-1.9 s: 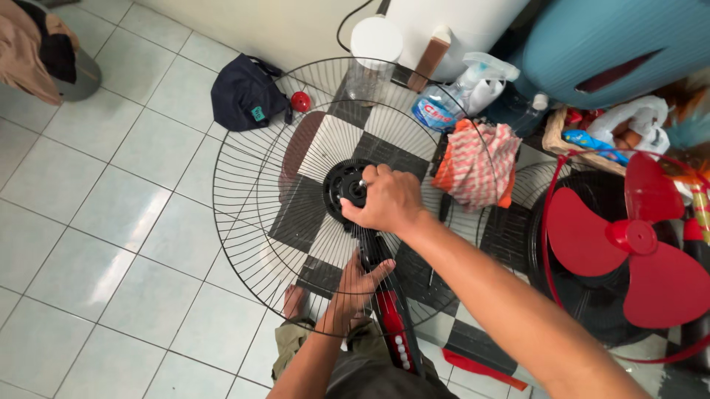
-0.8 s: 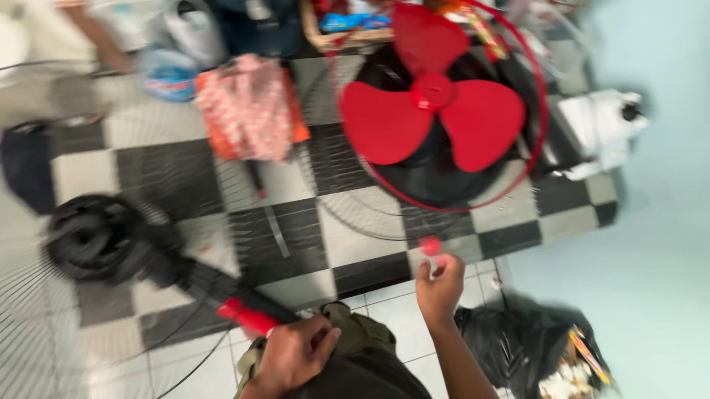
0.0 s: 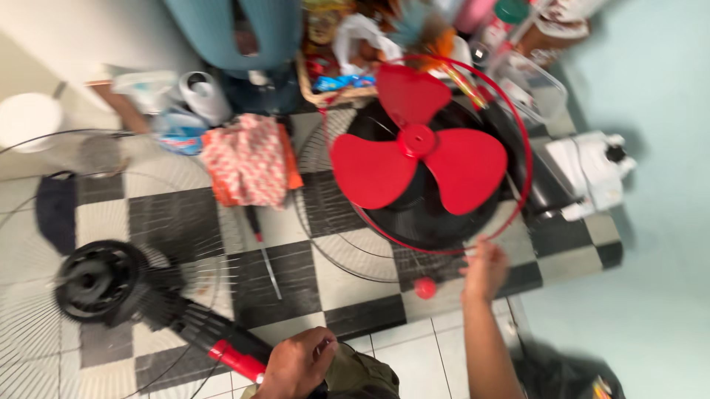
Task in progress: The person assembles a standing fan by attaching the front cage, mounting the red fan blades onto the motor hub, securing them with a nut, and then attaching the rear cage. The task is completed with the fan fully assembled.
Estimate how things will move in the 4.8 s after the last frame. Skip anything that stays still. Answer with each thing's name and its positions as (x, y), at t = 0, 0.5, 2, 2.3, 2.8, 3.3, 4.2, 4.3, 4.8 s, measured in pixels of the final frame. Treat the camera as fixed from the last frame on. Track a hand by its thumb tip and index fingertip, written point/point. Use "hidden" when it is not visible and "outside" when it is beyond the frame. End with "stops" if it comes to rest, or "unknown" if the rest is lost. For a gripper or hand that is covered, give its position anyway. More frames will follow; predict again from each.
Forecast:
black standing fan body with wire cage: (100, 283) (73, 283) (18, 308) (5, 310) (5, 310) (56, 285) (89, 276) (83, 276) (42, 309)
red three-blade fan propeller: (417, 140) (418, 133) (91, 231) (71, 263) (94, 251) (129, 191) (116, 204) (117, 201) (99, 241)
left hand: (332, 347)/(332, 340) (284, 346)/(282, 338) (106, 378)/(110, 359) outside outside (106, 282)/(82, 267) (111, 257)/(113, 248) (111, 259)/(111, 250) outside
right hand: (483, 239)/(495, 244) (387, 131)/(419, 104) (47, 274)/outside (36, 310)/outside (65, 292)/(16, 246) (94, 220)/(75, 168) (84, 245)/(49, 195) (85, 241)/(47, 190) (66, 283)/(21, 242)

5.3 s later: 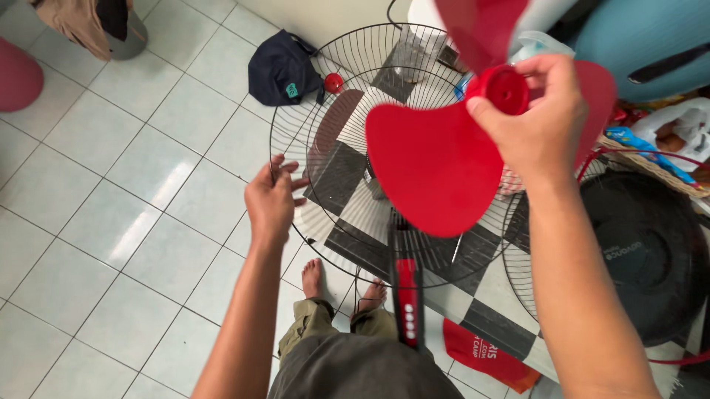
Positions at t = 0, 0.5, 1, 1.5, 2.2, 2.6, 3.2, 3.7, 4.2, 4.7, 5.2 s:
red three-blade fan propeller: (501, 94) (567, 123) (452, 131) (408, 133) (419, 130) (425, 131) (430, 127) (424, 132) (416, 135) (410, 138) (408, 137)
left hand: (284, 170)/(283, 154) (299, 245)/(324, 231) (304, 230)/(277, 217) (302, 214)/(300, 199) (302, 211)/(302, 197) (302, 211)/(301, 196) stops
right hand: (474, 102)/(519, 72) (539, 117)/(588, 100) (427, 149)/(462, 105) (395, 155)/(409, 111) (408, 154)/(416, 111) (416, 155)/(423, 109) (421, 151)/(428, 108) (416, 156)/(426, 112) (411, 160)/(410, 114) (414, 162)/(396, 121) (403, 165)/(399, 118)

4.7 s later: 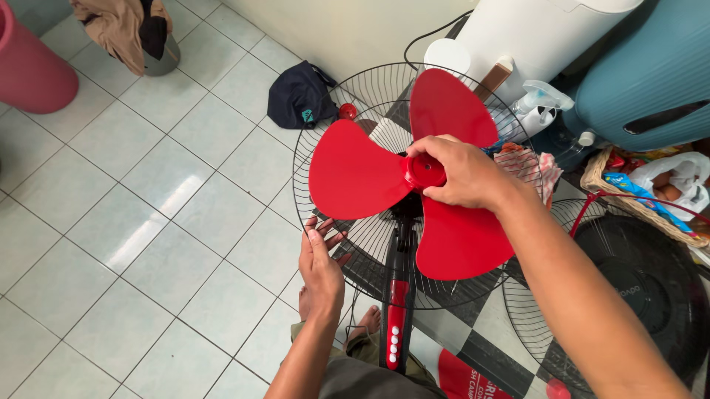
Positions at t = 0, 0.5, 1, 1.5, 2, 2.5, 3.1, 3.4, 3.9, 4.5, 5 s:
red three-blade fan propeller: (425, 170) (423, 168) (419, 167) (416, 169) (415, 166) (412, 166) (414, 170) stops
left hand: (311, 231)/(315, 216) (310, 231)/(315, 214) (310, 230)/(315, 213) (304, 235)/(313, 216) (305, 233)/(312, 215) (308, 229)/(313, 212) (378, 179)/(379, 166) (381, 185)/(383, 177) (427, 203)/(384, 176) (417, 203)/(389, 179) (413, 222)/(381, 177)
right hand: (427, 193)/(412, 153) (416, 195)/(415, 150) (406, 190)/(419, 149) (441, 147)/(455, 150) (410, 173)/(433, 144) (415, 169)/(413, 155) (418, 197)/(404, 147) (442, 197)/(412, 156) (421, 193)/(420, 148) (413, 196)/(420, 155) (422, 195)/(407, 151)

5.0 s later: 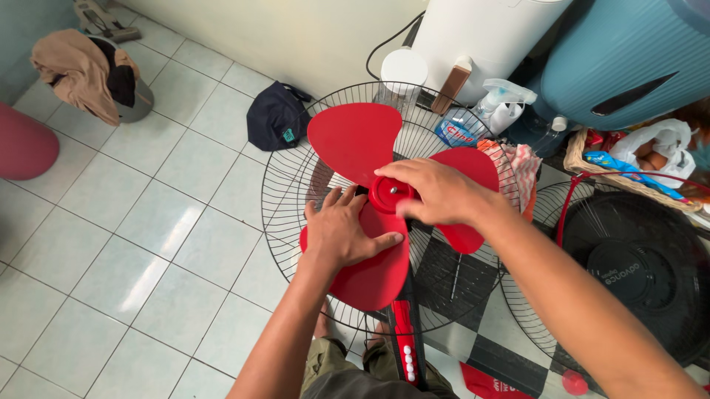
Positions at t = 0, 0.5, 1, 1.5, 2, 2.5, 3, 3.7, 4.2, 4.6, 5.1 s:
red three-blade fan propeller: (392, 192) (390, 192) (383, 193) (369, 184) (370, 186) (381, 190) (396, 194) (390, 195) stops
small red blade cap nut: (575, 382) (575, 382) (575, 382) (575, 382) (560, 365) (594, 344) (403, 191) (386, 192) stops
left hand: (398, 242)/(361, 199) (400, 252)/(356, 192) (397, 240)/(360, 196) (415, 262)/(374, 202) (419, 266)/(382, 205) (416, 264)/(387, 211) (403, 241)/(380, 194) (406, 239)/(370, 181) (408, 238)/(368, 179) (408, 239)/(367, 179) (408, 237)/(373, 179)
right hand: (402, 213)/(380, 172) (388, 215)/(386, 169) (392, 218)/(402, 182) (551, 354)/(564, 348) (544, 362)/(566, 365) (575, 343)/(596, 344) (408, 199)/(401, 172) (399, 197)/(390, 182) (392, 202)/(385, 182) (397, 199)/(383, 177) (388, 198)/(411, 184)

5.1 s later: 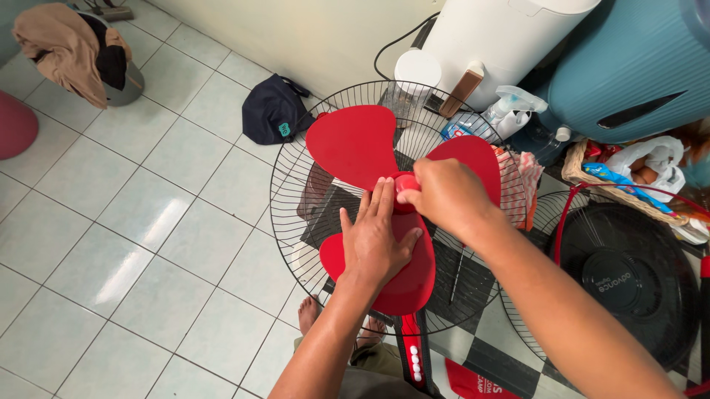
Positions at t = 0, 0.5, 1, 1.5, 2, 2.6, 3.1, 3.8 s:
right hand: (401, 197)/(425, 184) (397, 194)/(419, 186) (407, 201)/(396, 175) (403, 197)/(415, 186) (408, 200)/(400, 178) (400, 193)/(415, 178) (411, 201)/(410, 182) (412, 198)/(403, 184)

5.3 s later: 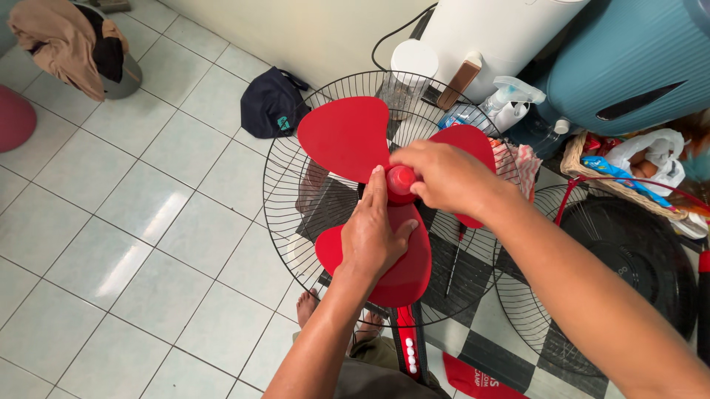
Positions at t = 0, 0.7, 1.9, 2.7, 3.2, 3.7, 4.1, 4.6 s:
small red blade cap nut: (401, 178) (401, 179) (402, 188) (394, 183) (421, 172) (429, 175) (422, 177) (416, 169)
left hand: (415, 227)/(373, 166) (389, 196)/(371, 188) (388, 184)/(378, 208) (386, 193)/(379, 190) (382, 189)/(361, 190) (405, 186)/(401, 177) (416, 187)/(407, 176) (361, 186)/(342, 189)
right hand: (400, 190)/(395, 159) (403, 181)/(407, 161) (400, 190)/(402, 181) (405, 196)/(386, 178) (443, 168)/(426, 170) (450, 166)/(419, 165) (446, 167)/(417, 162) (422, 178)/(416, 156)

